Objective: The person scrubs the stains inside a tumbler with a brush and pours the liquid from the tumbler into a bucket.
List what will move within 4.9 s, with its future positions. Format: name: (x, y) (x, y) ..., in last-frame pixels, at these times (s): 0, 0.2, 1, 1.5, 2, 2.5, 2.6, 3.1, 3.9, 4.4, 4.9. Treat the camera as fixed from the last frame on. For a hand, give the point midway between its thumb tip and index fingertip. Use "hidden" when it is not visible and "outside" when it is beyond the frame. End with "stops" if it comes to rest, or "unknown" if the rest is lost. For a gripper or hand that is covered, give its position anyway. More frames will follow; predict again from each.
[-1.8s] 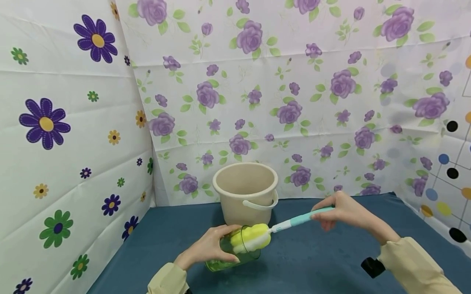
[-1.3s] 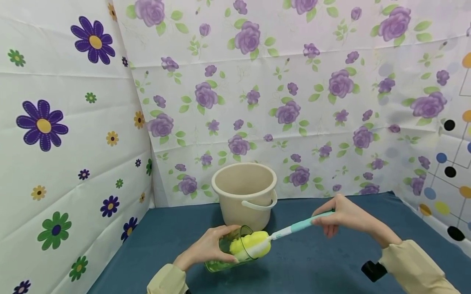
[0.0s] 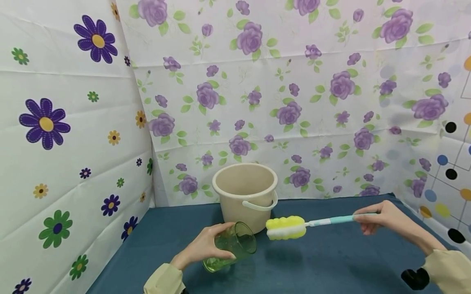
green translucent tumbler: (230, 246) (231, 246) (231, 246) (231, 246) (231, 246) (231, 245) (230, 245) (220, 245) (213, 246) stops
yellow sponge brush with teal handle: (320, 222) (322, 228) (325, 237) (328, 242) (329, 246) (328, 247) (328, 247) (321, 247) stops
right hand: (349, 214) (349, 219) (350, 230) (349, 239) (348, 247) (348, 248) (347, 249) (340, 236) (289, 184) (269, 175) (265, 175)

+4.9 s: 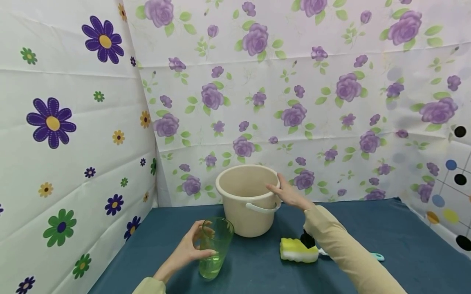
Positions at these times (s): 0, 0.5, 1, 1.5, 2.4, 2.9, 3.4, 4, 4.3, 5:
green translucent tumbler: (215, 247) (209, 238) (209, 211) (213, 188) (222, 168) (220, 171) (221, 171) (223, 169) (227, 168) (201, 193)
left hand: (211, 233) (205, 222) (206, 197) (211, 176) (224, 164) (230, 169) (233, 172) (236, 170) (230, 165) (199, 182)

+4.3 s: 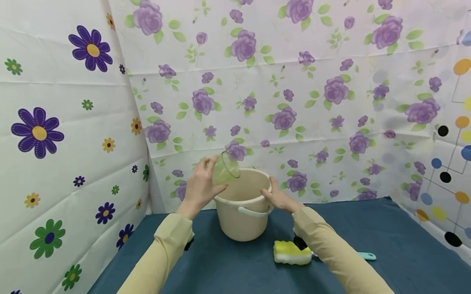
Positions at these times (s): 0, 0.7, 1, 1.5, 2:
green translucent tumbler: (219, 172) (193, 198) (200, 221) (231, 250) (246, 248)
left hand: (221, 170) (190, 187) (195, 207) (227, 233) (241, 232)

